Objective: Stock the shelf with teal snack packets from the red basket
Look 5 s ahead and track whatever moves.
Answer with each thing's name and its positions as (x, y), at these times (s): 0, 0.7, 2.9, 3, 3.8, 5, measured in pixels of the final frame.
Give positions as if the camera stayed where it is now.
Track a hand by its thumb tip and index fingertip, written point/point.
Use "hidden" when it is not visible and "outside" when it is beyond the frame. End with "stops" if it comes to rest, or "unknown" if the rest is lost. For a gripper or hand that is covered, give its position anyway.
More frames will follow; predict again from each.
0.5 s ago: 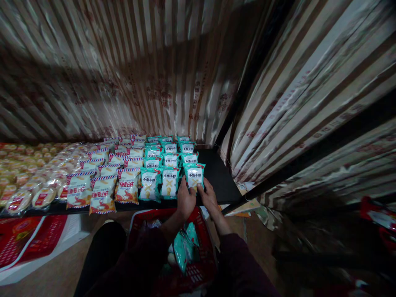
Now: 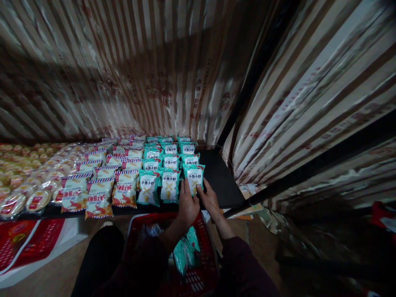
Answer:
left hand: (194, 197)/(186, 179) (172, 248)/(179, 238) (178, 250)/(175, 239) (178, 247)/(175, 236) unknown
right hand: (198, 185)/(200, 177) (199, 190)/(206, 180) (181, 248)/(180, 239) (178, 248)/(180, 239) (182, 249)/(183, 238) (181, 246)/(182, 235)

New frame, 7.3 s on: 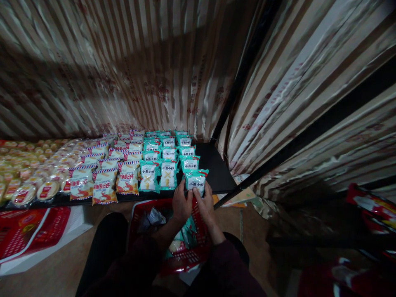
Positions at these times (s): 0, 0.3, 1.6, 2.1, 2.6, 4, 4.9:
teal snack packet: (196, 184) (195, 180) (194, 181) (196, 185) (196, 184) (192, 177) (193, 178)
left hand: (191, 190)/(186, 179) (190, 187)/(185, 177) (189, 186)/(190, 173) (193, 183)/(191, 170) (194, 183)/(195, 171) (193, 183)/(193, 172) (189, 201)/(191, 189)

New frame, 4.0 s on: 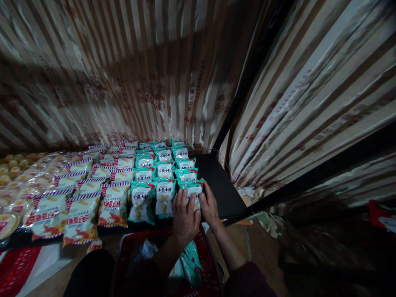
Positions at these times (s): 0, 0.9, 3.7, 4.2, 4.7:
teal snack packet: hidden hidden (169, 265) (166, 257) (169, 259)
left hand: (195, 210)/(195, 196) (190, 236)/(192, 219) (159, 266)/(162, 256) unknown
right hand: (200, 193)/(201, 180) (207, 216)/(207, 201) (175, 269)/(175, 261) (179, 279)/(176, 258) (172, 271)/(172, 257)

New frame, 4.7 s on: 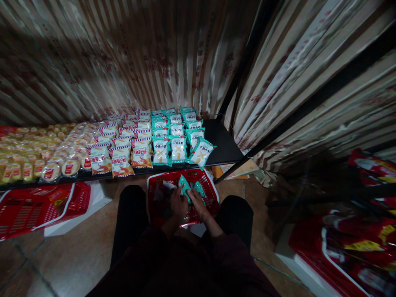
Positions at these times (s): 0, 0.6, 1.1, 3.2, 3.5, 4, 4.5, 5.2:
teal snack packet: (185, 188) (186, 190) (184, 194) (193, 188) (207, 185) (223, 173) (228, 158) (227, 144)
left hand: (183, 197)/(182, 187) (178, 197)/(178, 191) (174, 191)/(172, 182) (193, 192)/(191, 187) (204, 191)/(201, 184) (218, 179)/(216, 172) (223, 165)/(220, 159) (226, 157)/(218, 146)
right hand: (188, 191)/(187, 188) (190, 195)/(189, 192) (191, 198)/(190, 191) (197, 192)/(196, 184) (212, 188)/(210, 181) (229, 175)/(226, 170) (236, 160)/(233, 156) (231, 150)/(231, 144)

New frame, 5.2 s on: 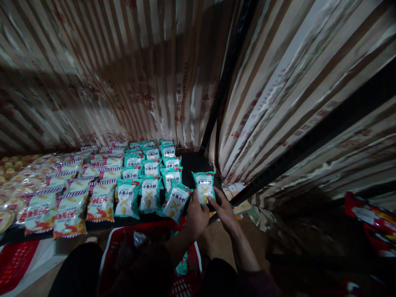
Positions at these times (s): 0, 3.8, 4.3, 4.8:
teal snack packet: (205, 187) (183, 150) stops
left hand: (203, 206)/(196, 189) (201, 154)/(198, 150) (205, 155)/(203, 152) (185, 207)/(189, 193)
right hand: (209, 197)/(210, 186) (193, 162)/(192, 156) unknown

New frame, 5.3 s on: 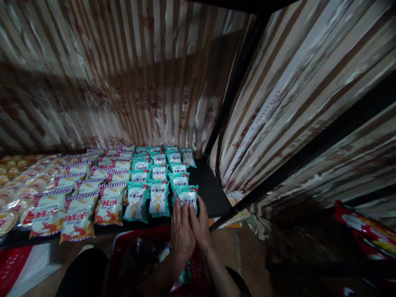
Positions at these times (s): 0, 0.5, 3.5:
teal snack packet: (186, 200) (202, 195) (192, 166)
left hand: (186, 218)/(186, 203) (201, 212)/(200, 197) (204, 183)/(201, 174)
right hand: (192, 205)/(195, 196) (207, 197)/(209, 189) unknown

